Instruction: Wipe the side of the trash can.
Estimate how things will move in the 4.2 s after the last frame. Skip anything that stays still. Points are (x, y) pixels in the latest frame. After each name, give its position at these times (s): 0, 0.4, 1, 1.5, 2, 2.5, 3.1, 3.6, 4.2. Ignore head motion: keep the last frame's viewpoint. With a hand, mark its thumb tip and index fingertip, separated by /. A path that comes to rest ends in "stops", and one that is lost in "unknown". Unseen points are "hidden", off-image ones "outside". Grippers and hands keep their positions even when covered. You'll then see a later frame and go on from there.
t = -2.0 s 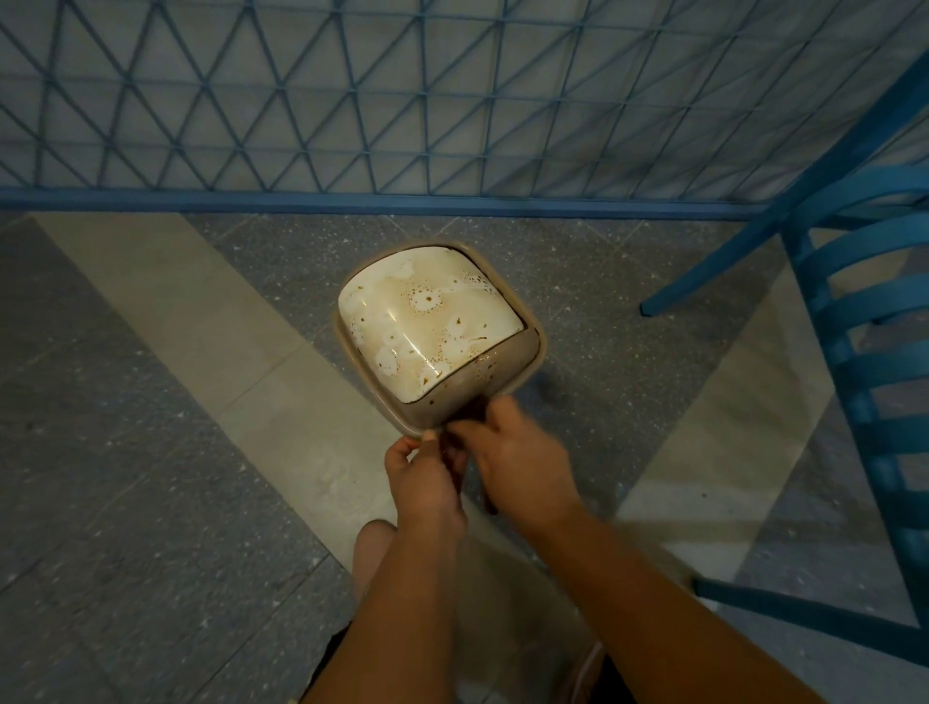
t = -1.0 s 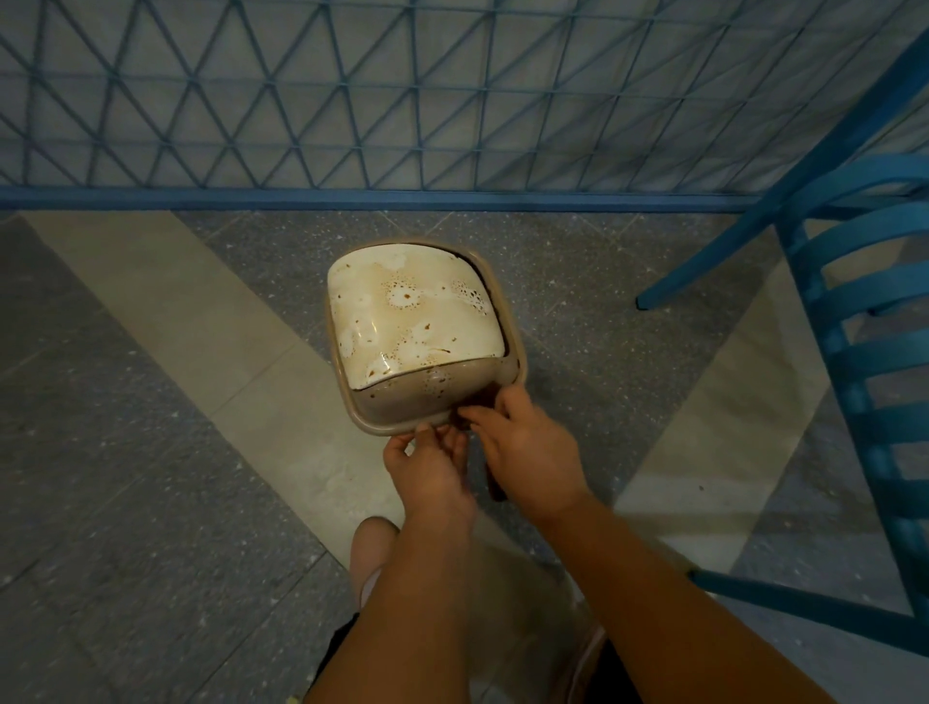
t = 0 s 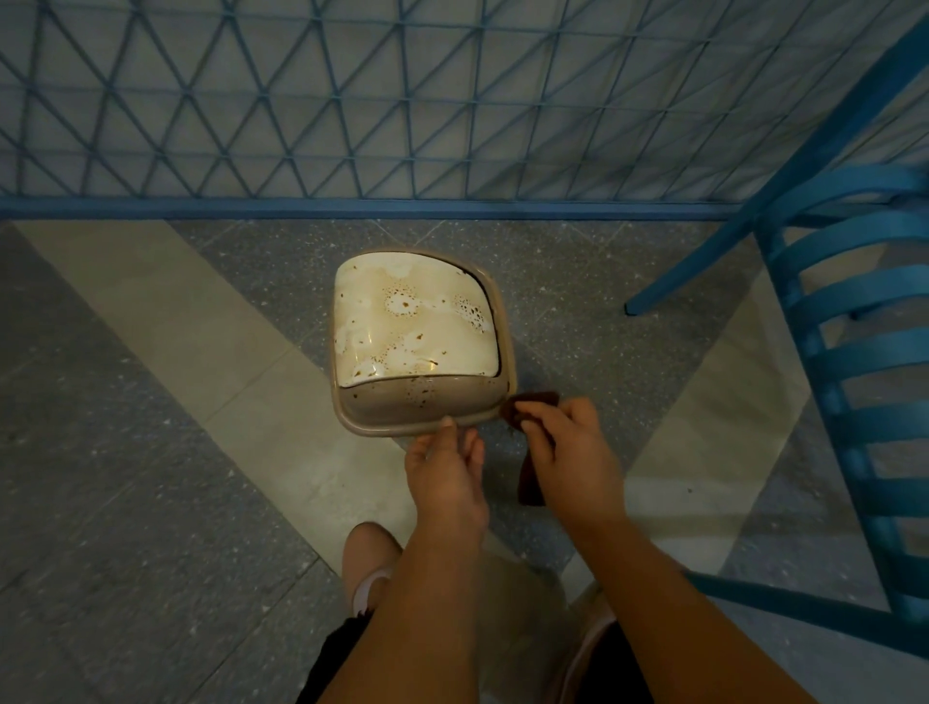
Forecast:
brown trash can with cream swing lid: (421, 343) (418, 345) (422, 344) (424, 342) (439, 345) (439, 346) (453, 347) stops
dark brown cloth: (530, 435) (537, 412) (518, 421) (513, 431) (537, 461) (502, 445) (521, 447) (437, 430) (454, 429)
left hand: (451, 424)/(449, 420) (438, 436)/(425, 423) (428, 432)/(416, 420) (425, 429)/(416, 417) (425, 427)/(417, 424) (446, 443)/(438, 438) (428, 438)/(421, 432) (423, 440)/(413, 429) (426, 447)/(418, 433)
right hand: (530, 420)/(524, 399) (530, 426)/(522, 405) (505, 418)/(508, 394) (500, 435)/(501, 420) (527, 410)/(534, 398) (490, 452)/(485, 436) (513, 431)/(513, 404) (451, 447)/(443, 426) (469, 455)/(453, 432)

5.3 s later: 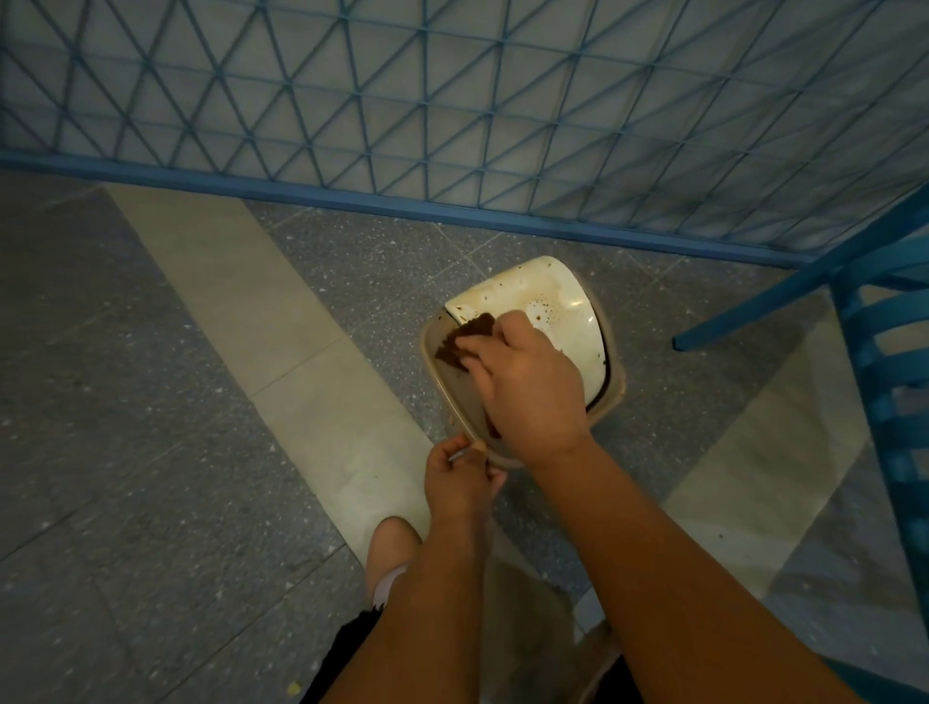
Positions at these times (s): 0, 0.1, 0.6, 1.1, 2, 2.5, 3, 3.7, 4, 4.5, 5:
brown trash can with cream swing lid: (525, 356) (523, 353) (552, 335) (557, 334) (539, 339) (555, 349) (559, 347) (550, 345) (551, 347) (531, 355) (522, 363)
dark brown cloth: (467, 343) (483, 372) (615, 445) (596, 444) (523, 401) (556, 456) (602, 442) (591, 406) (595, 403) (602, 461) (561, 483)
left hand: (479, 448)/(473, 437) (480, 449)/(475, 437) (534, 461)/(529, 448) (474, 388)/(468, 383) (483, 422)/(478, 411) (494, 426)/(487, 416) (497, 429)/(491, 420) (501, 431)/(494, 421) (501, 433)/(495, 421) (434, 410)/(425, 400) (529, 467)/(539, 465)
right hand: (470, 357)/(470, 347) (490, 399)/(482, 376) (613, 426)/(612, 406) (619, 408)/(626, 387) (521, 416)/(513, 392) (573, 430)/(583, 418) (629, 414)/(634, 401) (601, 391)/(603, 369) (602, 386)/(605, 364) (607, 436)/(606, 416) (565, 461)/(564, 439)

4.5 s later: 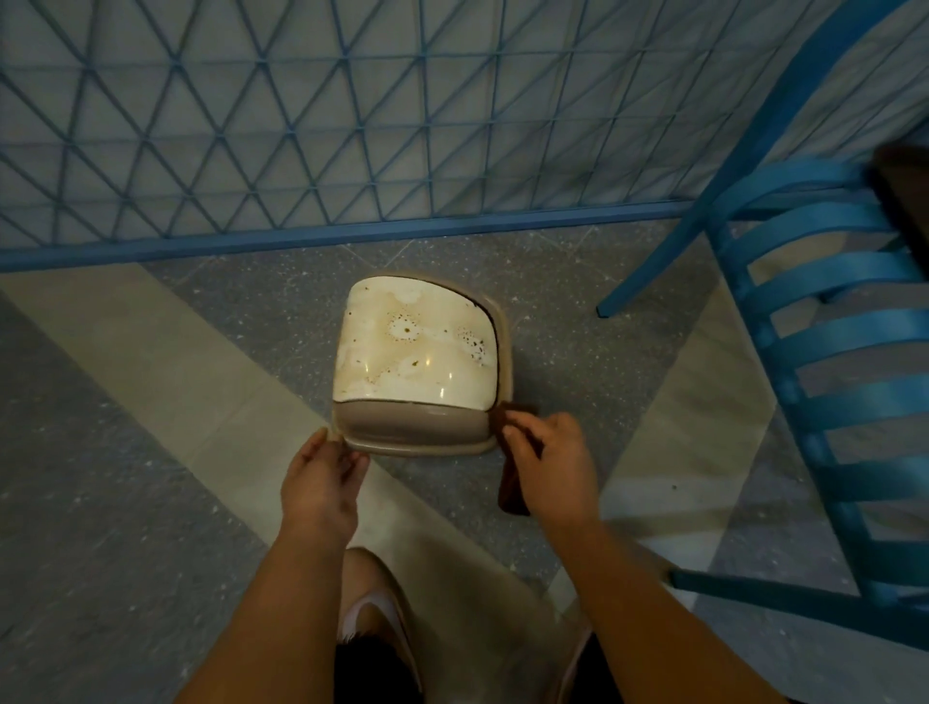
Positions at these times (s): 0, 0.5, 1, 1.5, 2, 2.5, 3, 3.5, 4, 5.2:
brown trash can with cream swing lid: (422, 363) (406, 375) (398, 371) (397, 372) (396, 374) (397, 373) (385, 375) stops
dark brown cloth: (512, 450) (473, 482) (474, 440) (489, 431) (439, 466) (449, 465) (499, 452) (491, 441) (491, 405) (451, 358)
left hand: (344, 438)/(339, 428) (445, 473)/(452, 469) (416, 480)/(396, 464) (375, 465)/(357, 463) (416, 471)/(389, 471) (403, 460)/(394, 453) (409, 454)/(399, 455) (417, 459)/(400, 457) (416, 461)/(397, 458) (401, 468)/(370, 460)
right hand: (511, 425)/(511, 405) (472, 460)/(470, 438) (465, 436)/(461, 418) (481, 419)/(476, 404) (423, 465)/(414, 439) (434, 458)/(432, 432) (497, 439)/(492, 412) (488, 417)/(484, 399) (491, 377)/(480, 366) (451, 360)/(444, 339)

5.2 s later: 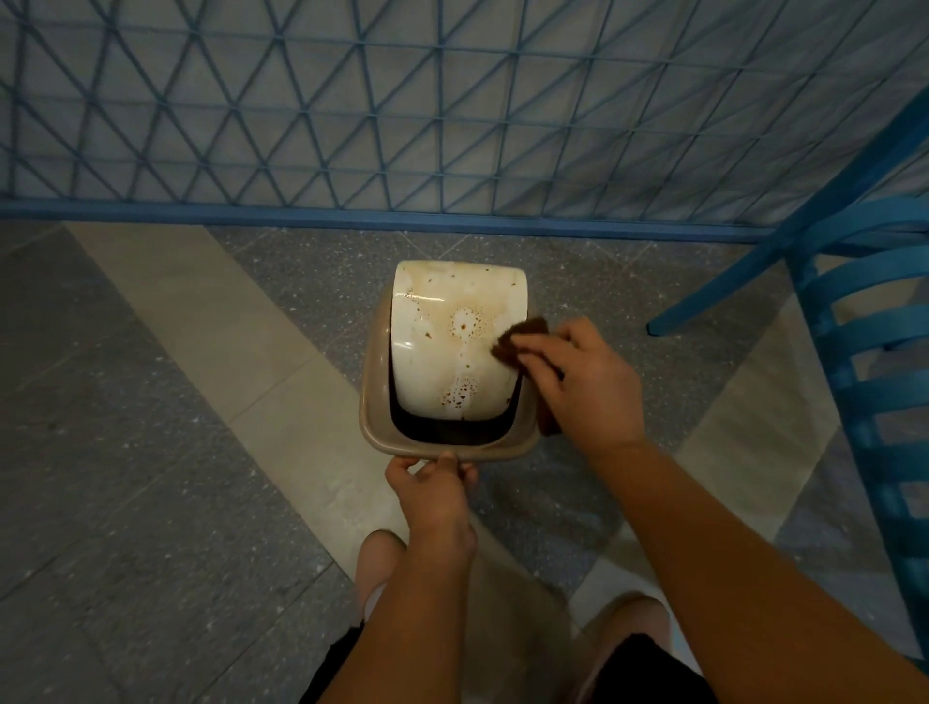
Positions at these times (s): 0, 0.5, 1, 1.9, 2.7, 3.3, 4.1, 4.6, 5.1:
dark brown cloth: (525, 356) (515, 436) (534, 408) (550, 356) (544, 408) (535, 423) (543, 472) (547, 445) (586, 443)
left hand: (453, 458)/(424, 446) (452, 453)/(422, 444) (446, 443)/(415, 431) (445, 450)/(432, 442) (434, 440)/(425, 432) (438, 440)/(428, 433) (449, 449)/(444, 446) (454, 454)/(446, 449) (431, 454)/(425, 446)
right hand: (525, 357)/(520, 336) (515, 448)/(504, 432) (527, 416)/(521, 396) (554, 333)/(551, 313) (555, 368)/(552, 356) (544, 389)/(540, 376) (550, 446)/(550, 424) (544, 433)/(539, 416) (593, 412)/(585, 400)

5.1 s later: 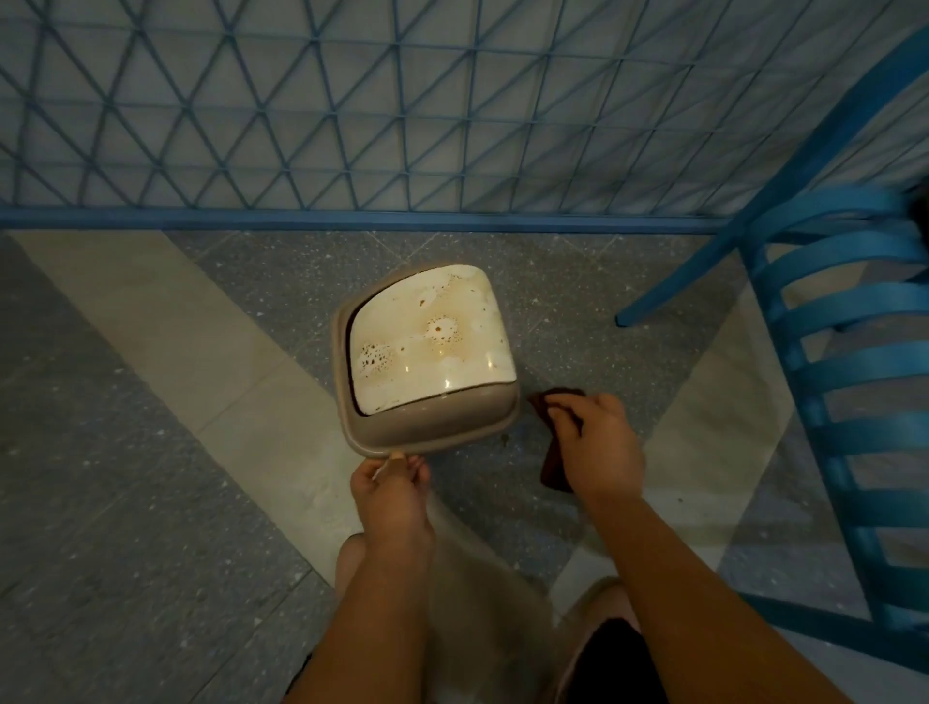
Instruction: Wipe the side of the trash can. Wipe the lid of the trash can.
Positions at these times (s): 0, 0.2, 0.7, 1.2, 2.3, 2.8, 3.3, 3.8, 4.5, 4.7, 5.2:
brown trash can with cream swing lid: (427, 359) (412, 367) (413, 370) (411, 366) (419, 375) (456, 402) (457, 411) (455, 407) stops
dark brown cloth: (556, 435) (530, 446) (512, 411) (460, 476) (466, 492) (563, 483) (579, 484) (559, 432) (548, 431) (465, 458) (472, 443)
left hand: (404, 454)/(397, 447) (393, 448)/(389, 449) (430, 456)/(418, 446) (422, 458)/(425, 455) (402, 470)/(382, 453) (387, 475)/(355, 453) (490, 491)/(456, 385) (481, 484)/(444, 370) (478, 478)/(443, 368) stops
right hand: (561, 405)/(554, 393) (531, 423)/(528, 403) (511, 386)/(504, 377) (453, 487)/(444, 474) (459, 462)/(454, 450) (579, 444)/(582, 418) (594, 447)/(596, 423) (560, 411)/(562, 382) (546, 413)/(551, 378) (461, 480)/(455, 444) (472, 468)/(458, 443)

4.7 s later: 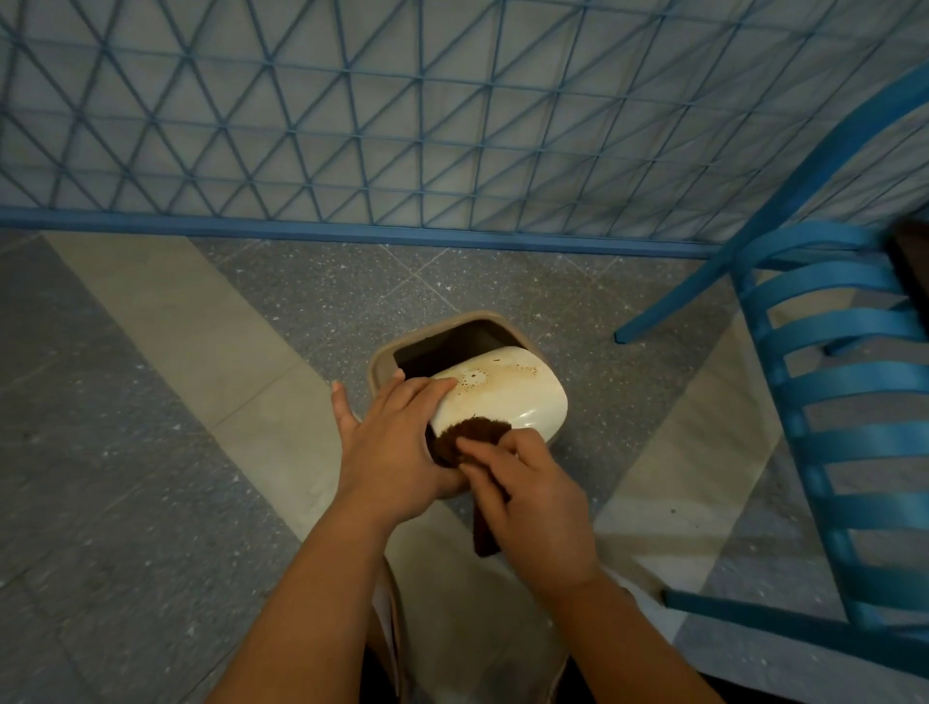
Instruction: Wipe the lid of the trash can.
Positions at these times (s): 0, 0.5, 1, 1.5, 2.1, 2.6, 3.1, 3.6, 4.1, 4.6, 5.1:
brown trash can with cream swing lid: (466, 402) (467, 402) (470, 398) (475, 395) (478, 393) (478, 391) (476, 390) (472, 385) stops
dark brown cloth: (475, 450) (481, 436) (557, 431) (560, 423) (530, 453) (554, 432) (573, 399) (556, 377) (526, 385) (475, 405) (477, 406)
left hand: (480, 469)/(455, 369) (482, 465)/(457, 368) (494, 464)/(461, 370) (503, 451)/(461, 366) (504, 451)/(461, 362) (509, 458)/(467, 363) (499, 455)/(466, 365) (488, 461)/(464, 366) (486, 462)/(450, 351) (483, 454)/(433, 335) (479, 455)/(450, 360)
right hand: (470, 468)/(465, 437) (480, 458)/(468, 437) (554, 431)/(553, 399) (564, 418)/(564, 386) (528, 467)/(518, 437) (553, 442)/(544, 419) (578, 384)/(583, 354) (558, 369)/(553, 347) (519, 388)/(514, 362) (470, 420)/(459, 402) (467, 429)/(459, 399)

